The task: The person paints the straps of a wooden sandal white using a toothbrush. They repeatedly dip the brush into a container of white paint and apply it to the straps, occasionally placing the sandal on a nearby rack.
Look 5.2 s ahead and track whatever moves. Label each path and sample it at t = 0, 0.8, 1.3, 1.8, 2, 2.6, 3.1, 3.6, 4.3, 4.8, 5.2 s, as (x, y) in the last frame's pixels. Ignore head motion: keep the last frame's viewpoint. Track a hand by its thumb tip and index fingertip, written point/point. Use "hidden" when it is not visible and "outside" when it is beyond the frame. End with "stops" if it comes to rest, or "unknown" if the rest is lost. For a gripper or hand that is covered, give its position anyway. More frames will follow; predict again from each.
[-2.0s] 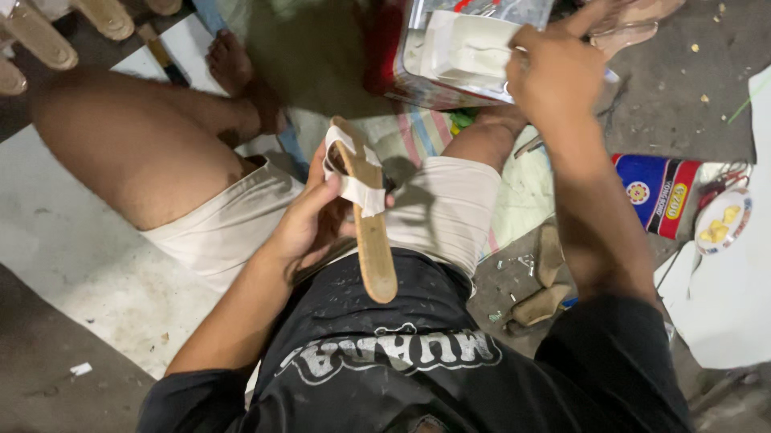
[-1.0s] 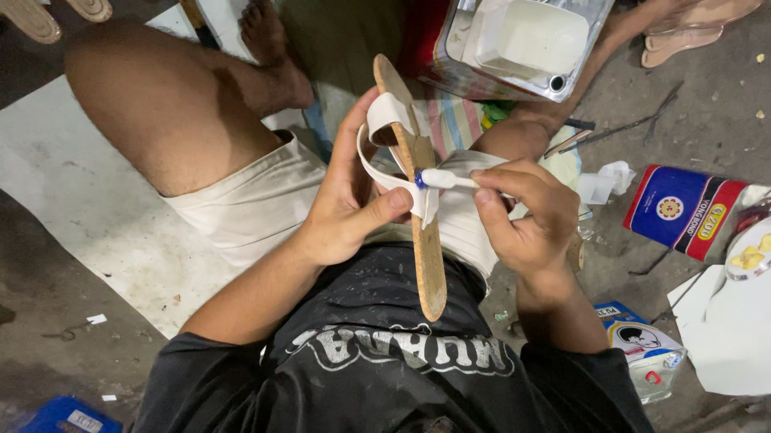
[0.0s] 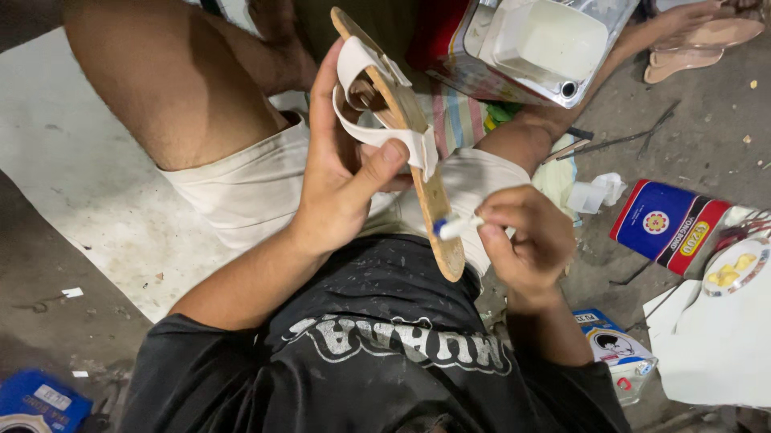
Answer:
tan sandal with white straps: (407, 144) (431, 118) (382, 158) (409, 189) (411, 188) (412, 164) (458, 170) (449, 205) (434, 198) (429, 170) (435, 165)
white and blue toothbrush: (475, 224) (574, 85) (604, 64) (446, 215) (445, 202) (454, 239) (510, 163) (510, 155) (488, 184) (494, 178) (490, 191)
left hand: (399, 147)/(339, 53) (422, 179)/(392, 86) (405, 175)/(358, 105) (421, 187)/(394, 185) (421, 185)/(400, 187) (413, 164)/(401, 155) (429, 226)/(446, 168) (423, 233)/(456, 175) (411, 215)/(448, 147) (406, 188)/(424, 189) (409, 191)/(426, 197)
right hand: (485, 222)/(491, 211) (578, 97)/(584, 82) (600, 74)/(601, 58) (459, 217)/(458, 202) (452, 211)/(455, 197) (458, 240)/(467, 227) (509, 181)/(521, 168) (512, 168)/(528, 152) (498, 186)/(503, 176) (501, 184)/(511, 173) (495, 190)/(502, 180)

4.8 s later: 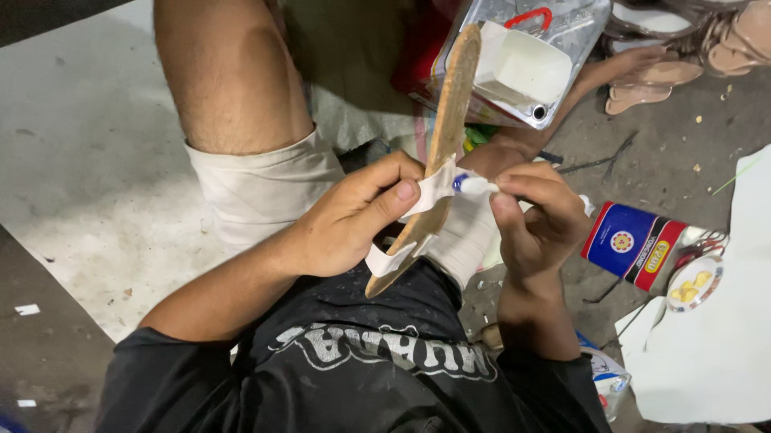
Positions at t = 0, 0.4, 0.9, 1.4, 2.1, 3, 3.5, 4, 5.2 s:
tan sandal with white straps: (436, 174) (443, 170) (420, 158) (394, 144) (419, 140) (423, 131) (414, 130) (470, 113) outside
white and blue toothbrush: (492, 188) (488, 200) (470, 186) (583, 67) (459, 179) (463, 187) (449, 209) hidden (701, 189)
left hand: (414, 189)/(428, 192) (419, 192)/(431, 201) (395, 156)/(415, 174) (370, 121)/(397, 129) (400, 138)/(417, 154) (403, 140)/(417, 159) (395, 133)/(418, 144) (495, 176)/(498, 168) (302, 89)/(308, 77)
right hand: (497, 194)/(508, 184) (492, 199)/(500, 189) (478, 190)/(488, 182) (547, 58)/(550, 49) (464, 184)/(467, 173) (468, 192)/(473, 182) (455, 208)/(462, 198) (503, 182)/(502, 154) outside

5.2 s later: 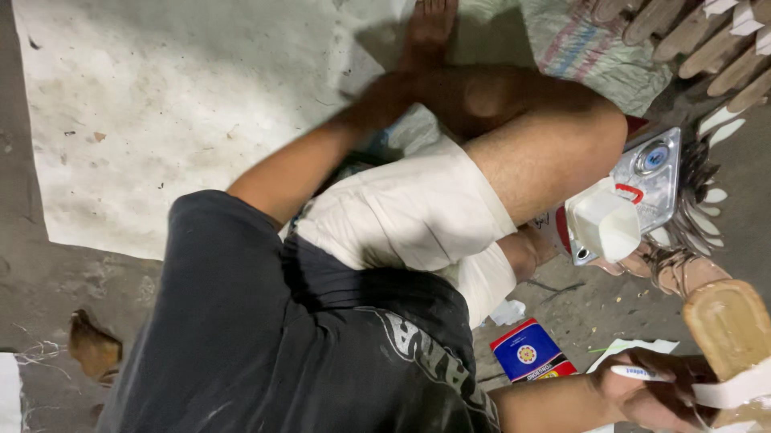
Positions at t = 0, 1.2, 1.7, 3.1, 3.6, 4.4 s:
tan sandal with white straps: (737, 361) (579, 268) (532, 247) hidden hidden hidden
white and blue toothbrush: (638, 374) (688, 283) (676, 287) (618, 339) (607, 331) (545, 273)
left hand: (438, 90)/(445, 82) (546, 290)/(692, 235) (479, 271)/(563, 171) outside (380, 64)/outside (427, 20)/outside
right hand: (715, 425)/(715, 390) (638, 313)/(640, 267) (649, 295)/(629, 279) (623, 330)/(616, 318) (604, 314)/(592, 307) (524, 258)/(526, 255)

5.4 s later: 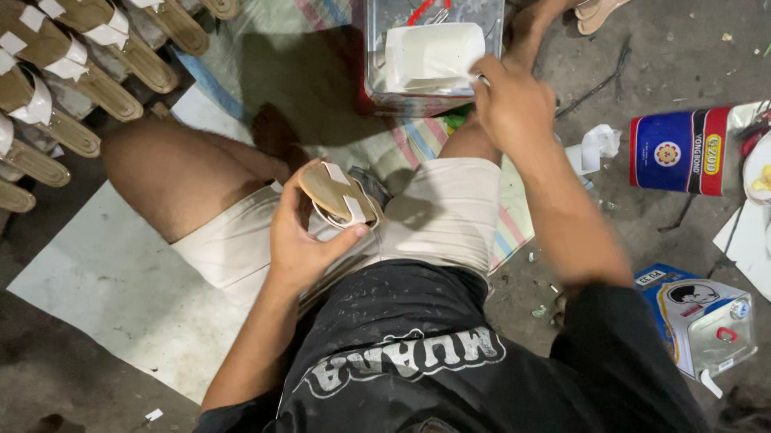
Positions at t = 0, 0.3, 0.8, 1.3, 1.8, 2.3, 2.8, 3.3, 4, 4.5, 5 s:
white and blue toothbrush: (475, 79) (447, 123) (392, 211) (390, 208) (388, 221) (396, 218) (408, 224) (407, 194) (405, 207) (389, 209) (480, 66)
tan sandal with white straps: (337, 196) (323, 196) (324, 188) (326, 189) (339, 200) (360, 231) (361, 233) (339, 238) (331, 241) (323, 229) (346, 246)
left hand: (362, 228)/(317, 162) (358, 227)/(288, 177) (360, 225)/(316, 212) (362, 227)/(332, 220) (366, 243)/(324, 213) (379, 282)/(342, 205) (368, 296)/(347, 188) (324, 248)/(328, 176) (300, 223)/(312, 157) (260, 183)/(315, 158) (312, 214)/(327, 179)
right hand: (478, 86)/(479, 74) (470, 71)/(467, 65) (406, 214)/(402, 201) (399, 216)/(397, 204) (396, 223)/(397, 212) (403, 216)/(404, 206) (416, 221)/(416, 209) (416, 201)/(414, 189) (419, 211)/(415, 206) (409, 197)/(406, 190) (456, 70)/(454, 63)

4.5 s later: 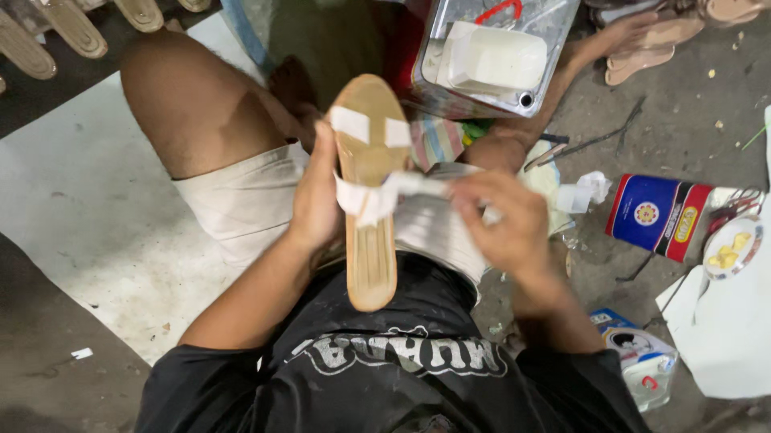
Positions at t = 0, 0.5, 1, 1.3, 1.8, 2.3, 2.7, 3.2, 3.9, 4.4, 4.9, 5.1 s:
white and blue toothbrush: (446, 189) (554, 65) (477, 172) (454, 178) (453, 204) (451, 210) (457, 215) (452, 229) (539, 193) (565, 65) (501, 152) (431, 214)
tan sandal with white straps: (370, 192) (384, 216) (400, 198) (418, 214) (413, 203) (406, 188) (394, 176) (390, 174) (431, 146) (402, 136) (376, 174) (392, 179)
left hand: (320, 126)/(378, 114) (363, 174)/(376, 141) (384, 195)/(369, 118) (403, 219)/(391, 131) (401, 204)/(378, 122) (400, 201)/(363, 115) (397, 198)/(344, 113) (381, 176)/(334, 101) (410, 179)/(404, 118) (407, 175)/(378, 120) (392, 179)/(359, 164) (406, 195)/(378, 180)
right hand: (470, 182)/(470, 174) (528, 61)/(527, 54) (481, 177)/(484, 165) (459, 185)/(462, 175) (457, 207)/(463, 198) (461, 210)/(468, 202) (469, 219)/(472, 209) (463, 227)/(469, 219) (497, 173)/(516, 161) (536, 65)/(535, 56) (509, 164)/(505, 145) (441, 212)/(440, 197)

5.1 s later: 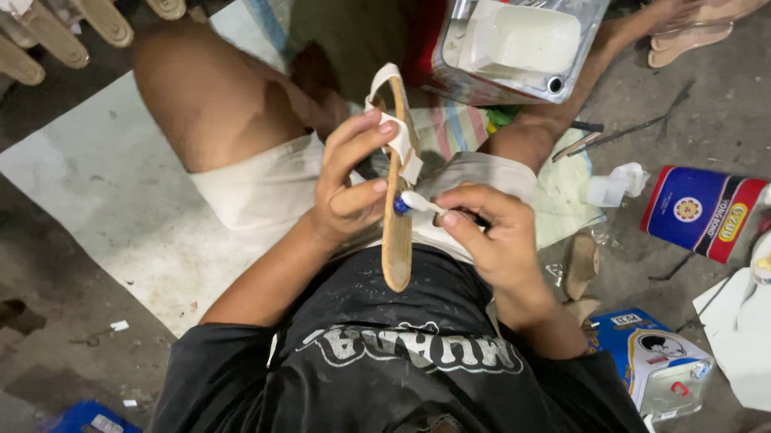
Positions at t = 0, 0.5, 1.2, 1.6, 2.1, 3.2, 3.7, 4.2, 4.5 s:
white and blue toothbrush: (441, 212) (431, 221) (446, 203) (456, 203) (486, 130) (461, 181) (458, 187) (455, 198) (468, 179)
tan sandal with white straps: (398, 178) (390, 171) (412, 184) (424, 179) (423, 190) (414, 179) (401, 161) (398, 152) (400, 153)
left hand: (414, 193)/(381, 180) (398, 171)/(378, 171) (417, 198)/(396, 164) (425, 211)/(416, 149) (400, 220)/(422, 157) (389, 203)/(410, 138) (381, 183)/(389, 117) (379, 171)/(381, 106) (379, 173)/(382, 108)
right hand: (451, 210)/(450, 195) (437, 226)/(437, 214) (453, 212)/(456, 197) (462, 206)/(467, 194) (488, 149)/(499, 130) (466, 185)/(470, 175) (470, 194)/(469, 184) (467, 196)/(464, 188) (471, 185)/(472, 176)

